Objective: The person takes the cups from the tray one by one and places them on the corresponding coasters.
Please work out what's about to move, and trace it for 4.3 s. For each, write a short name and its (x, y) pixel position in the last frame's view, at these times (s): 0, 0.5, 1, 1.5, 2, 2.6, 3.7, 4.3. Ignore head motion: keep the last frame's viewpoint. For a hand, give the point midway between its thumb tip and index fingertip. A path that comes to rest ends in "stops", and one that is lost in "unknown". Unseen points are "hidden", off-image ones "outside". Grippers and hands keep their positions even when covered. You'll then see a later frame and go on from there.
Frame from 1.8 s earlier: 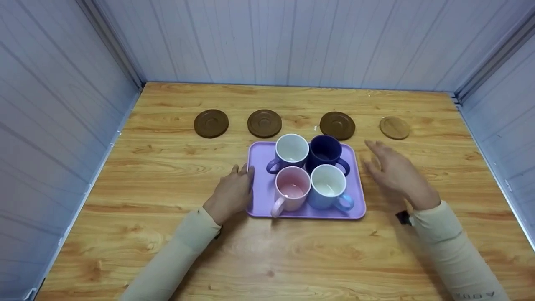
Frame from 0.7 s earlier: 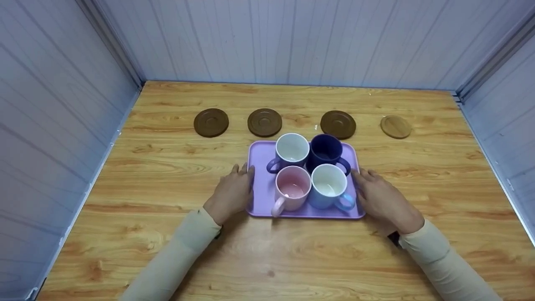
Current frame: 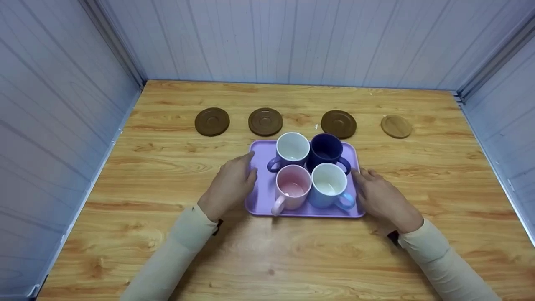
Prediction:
purple mug with white inside: (293, 151) (293, 151) (292, 152) (293, 151) (292, 152) (284, 142) (208, 91) (202, 104)
left hand: (252, 159) (271, 158) (274, 165) (274, 165) (275, 164) (266, 153) (199, 104) (198, 113)

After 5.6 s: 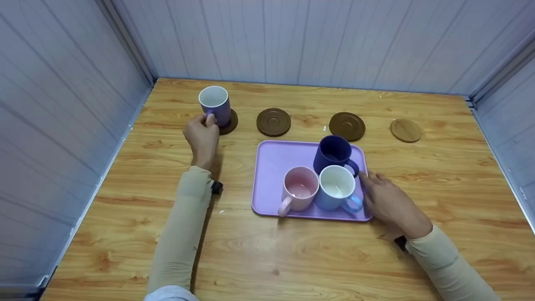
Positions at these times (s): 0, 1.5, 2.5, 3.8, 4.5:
left hand: (212, 116) (199, 94) (271, 172) (287, 206) (282, 195)

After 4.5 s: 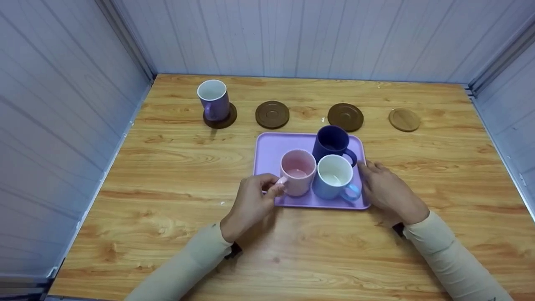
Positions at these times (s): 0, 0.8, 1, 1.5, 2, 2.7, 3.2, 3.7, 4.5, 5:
pink mug: (297, 172) (284, 99) (280, 89) (272, 83) (269, 90) (269, 97) (271, 100) stops
left hand: (281, 185) (273, 117) (270, 106) (266, 96) (265, 101) (266, 108) (269, 111) (269, 115) (270, 113) (261, 101)

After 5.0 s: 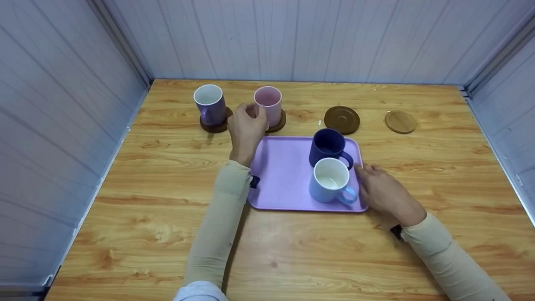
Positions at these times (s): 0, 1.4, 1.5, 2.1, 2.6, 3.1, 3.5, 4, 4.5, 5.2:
left hand: (257, 105) (262, 154) (261, 157) (256, 168) stops
right hand: (355, 171) (354, 171) (355, 171) (354, 171) (355, 171) (355, 171) (355, 171) (354, 158) (343, 157) (342, 161)

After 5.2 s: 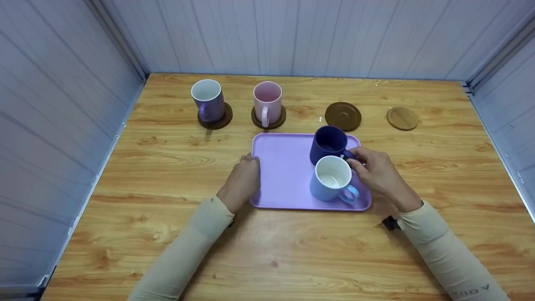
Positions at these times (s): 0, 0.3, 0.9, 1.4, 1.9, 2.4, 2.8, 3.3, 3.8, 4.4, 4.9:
navy blue mug: (329, 145) (329, 145) (330, 145) (341, 138) (354, 108) (355, 93) (352, 95) (350, 101) stops
right hand: (344, 158) (345, 159) (346, 158) (353, 151) (365, 125) (360, 106) (353, 108) (349, 114) (345, 116) stops

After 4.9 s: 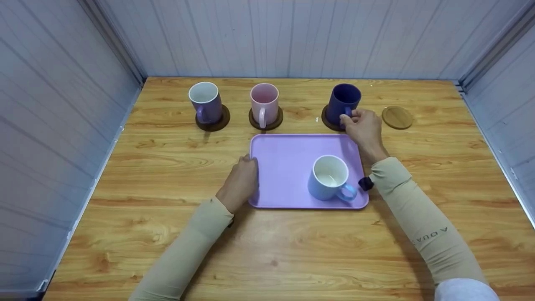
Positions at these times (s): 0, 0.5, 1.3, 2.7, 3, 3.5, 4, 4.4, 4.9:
light blue mug: (329, 177) (329, 177) (329, 177) (329, 177) (329, 178) (329, 178) (329, 177) (330, 169) (340, 136)
right hand: (340, 116) (347, 112) (351, 120) (343, 194) (343, 194) (343, 196) (342, 194) (344, 186) (354, 154)

